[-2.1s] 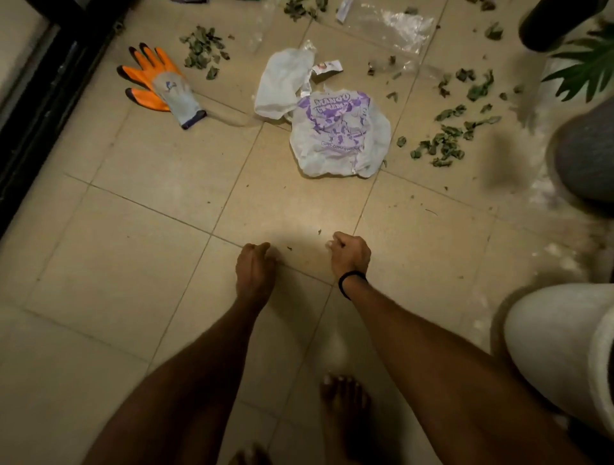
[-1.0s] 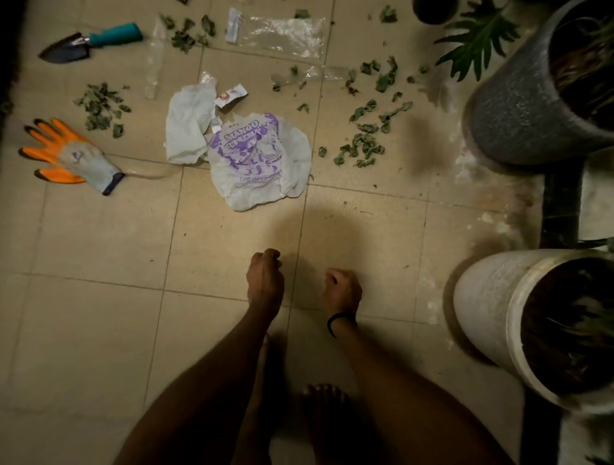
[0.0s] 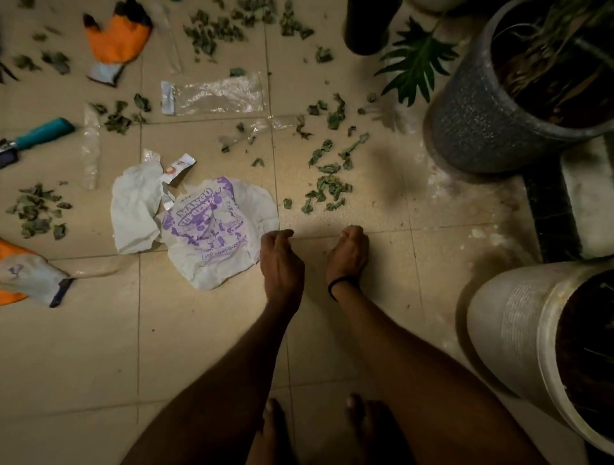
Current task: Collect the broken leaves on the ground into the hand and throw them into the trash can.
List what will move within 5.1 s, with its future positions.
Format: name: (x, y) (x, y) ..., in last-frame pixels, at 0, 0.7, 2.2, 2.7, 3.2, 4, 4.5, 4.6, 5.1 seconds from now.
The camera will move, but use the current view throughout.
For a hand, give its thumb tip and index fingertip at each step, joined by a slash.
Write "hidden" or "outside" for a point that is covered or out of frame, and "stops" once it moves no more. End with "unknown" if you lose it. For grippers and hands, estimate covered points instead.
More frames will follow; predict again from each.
bunch of broken green leaves: (331, 189) (331, 189) (331, 189) (331, 189) (327, 192) (338, 196) (339, 190) (336, 187) (347, 191)
left hand: (285, 254)/(289, 234) (289, 165)/(290, 159) (293, 194)/(289, 195) (279, 180)/(280, 175) (290, 175)/(292, 186) (309, 197)/(301, 191) (310, 184)/(301, 188) (318, 193)/(302, 184) (310, 190)/(305, 189)
right hand: (344, 242)/(346, 234) (333, 186)/(328, 185) (318, 200)/(313, 206) (297, 225)/(289, 226) (338, 189)/(333, 184) (348, 203)/(349, 199) (352, 190)/(353, 184) (346, 196)/(348, 185) (360, 189)/(353, 191)

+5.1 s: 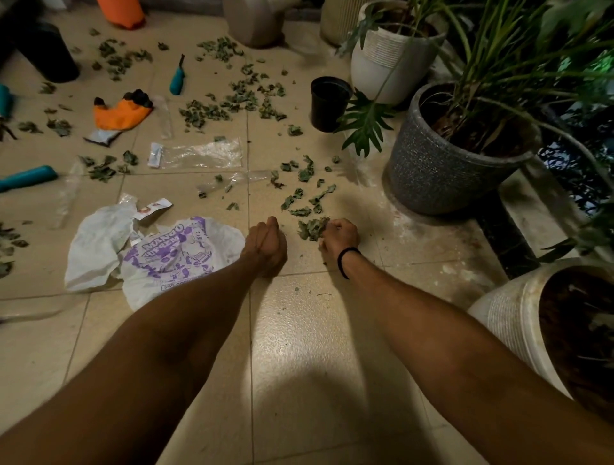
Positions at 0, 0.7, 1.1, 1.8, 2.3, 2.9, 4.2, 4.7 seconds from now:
bunch of broken green leaves: (317, 228) (320, 233) (312, 242) (319, 238) hidden hidden hidden hidden
bunch of broken green leaves: (291, 233) (292, 233) (264, 217) hidden hidden hidden (257, 216) (258, 228)
left hand: (282, 229)/(277, 229) (295, 234)/(288, 234) (275, 228)/(274, 230) (328, 247)/(308, 224) (305, 223)/(301, 227) (268, 209)/(269, 218) (254, 208)/(261, 211) (269, 213)/(269, 221)
right hand: (330, 227)/(323, 228) (331, 231)/(323, 233) (314, 225)/(313, 236) (332, 231)/(325, 230) (351, 231)/(341, 233) (313, 216)/(315, 221) (272, 261)/(272, 257) (314, 220)/(307, 216)

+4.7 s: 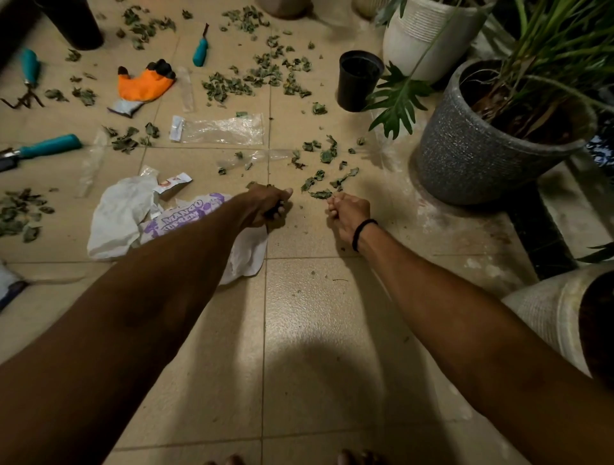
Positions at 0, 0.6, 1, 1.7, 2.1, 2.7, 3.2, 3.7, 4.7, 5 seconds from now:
bunch of broken green leaves: (279, 207) (306, 229) (304, 235) (312, 256) (313, 260) (316, 266) (306, 241) (297, 217) (282, 181) (288, 171)
left hand: (289, 193)/(289, 202) (330, 232)/(304, 252) (317, 223)/(316, 232) (315, 275)/(321, 265) (308, 272)/(312, 264) (312, 274)/(323, 262) (330, 276)/(327, 273) (302, 224)/(305, 227) (287, 186)/(292, 197) (294, 189)/(301, 175)
right hand: (334, 204)/(328, 199) (334, 220)/(347, 235) (342, 252)/(346, 249) (346, 234)/(343, 241) (347, 229)/(352, 226) (352, 220)/(362, 224) (348, 225)/(358, 229) (355, 223)/(358, 227) (313, 197)/(325, 193) (336, 185)/(335, 187)

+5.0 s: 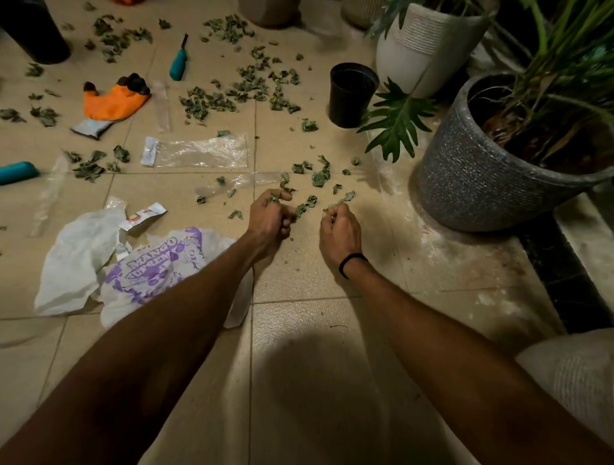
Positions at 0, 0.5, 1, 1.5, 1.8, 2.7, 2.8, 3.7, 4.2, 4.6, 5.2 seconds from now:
bunch of broken green leaves: (275, 199) hidden hidden hidden hidden hidden hidden (285, 176) (296, 174) (304, 172) (298, 168)
left hand: (283, 219)/(290, 204) (288, 184)/(290, 199) (300, 204)/(292, 203) (318, 198)/(305, 194) (312, 199)/(307, 200) (305, 185)/(305, 190) (296, 181)/(298, 189) (293, 185)/(292, 186) (306, 175)/(302, 173) (306, 170)/(302, 174) (301, 161)/(300, 178)
right hand: (330, 214)/(329, 215) (359, 193)/(347, 211) (327, 209)/(331, 208) (363, 201)/(363, 197) (346, 193)/(354, 195) (350, 207)/(344, 204) (331, 211)/(334, 209) (333, 186)/(338, 183) (372, 167)/(371, 169) (369, 156)/(369, 136) (332, 154)/(341, 165)

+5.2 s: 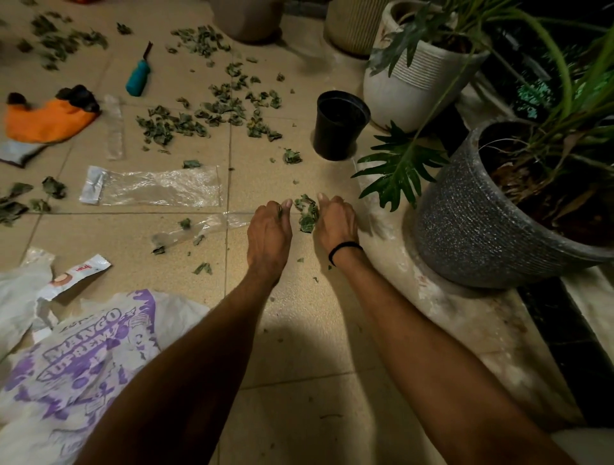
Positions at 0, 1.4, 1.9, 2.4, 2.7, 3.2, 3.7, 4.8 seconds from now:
bunch of broken green leaves: hidden (330, 214) (294, 218) outside hidden hidden hidden hidden
bunch of broken green leaves: (280, 211) (282, 208) (221, 200) hidden hidden hidden hidden hidden
left hand: (284, 203)/(283, 221) (288, 213)/(287, 222) (229, 198)/(232, 219) unknown
right hand: (321, 196)/(330, 207) (333, 218)/(327, 217) (289, 220)/(281, 219) outside unknown

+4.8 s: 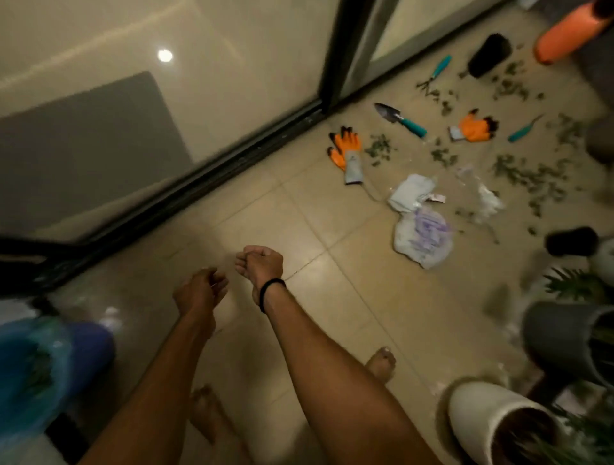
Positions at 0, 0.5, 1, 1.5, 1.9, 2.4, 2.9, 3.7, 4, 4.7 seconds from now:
left hand: (213, 271)/(218, 271) (447, 259)/(439, 262) (497, 282)/(492, 277) (450, 277)/(448, 274) (455, 284)/(456, 280) (477, 301)/(481, 294) (485, 308)/(483, 307) (488, 301)/(488, 302) (489, 300)/(488, 301) (495, 276)/(493, 276)
right hand: (248, 256)/(244, 252) (466, 270)/(465, 265) (496, 308)/(490, 305) (448, 310)/(451, 310) (459, 311)/(464, 307) (486, 330)/(489, 329) (494, 332)/(495, 333) (500, 329)/(504, 328) (493, 328)/(500, 326) (506, 314)/(504, 312)

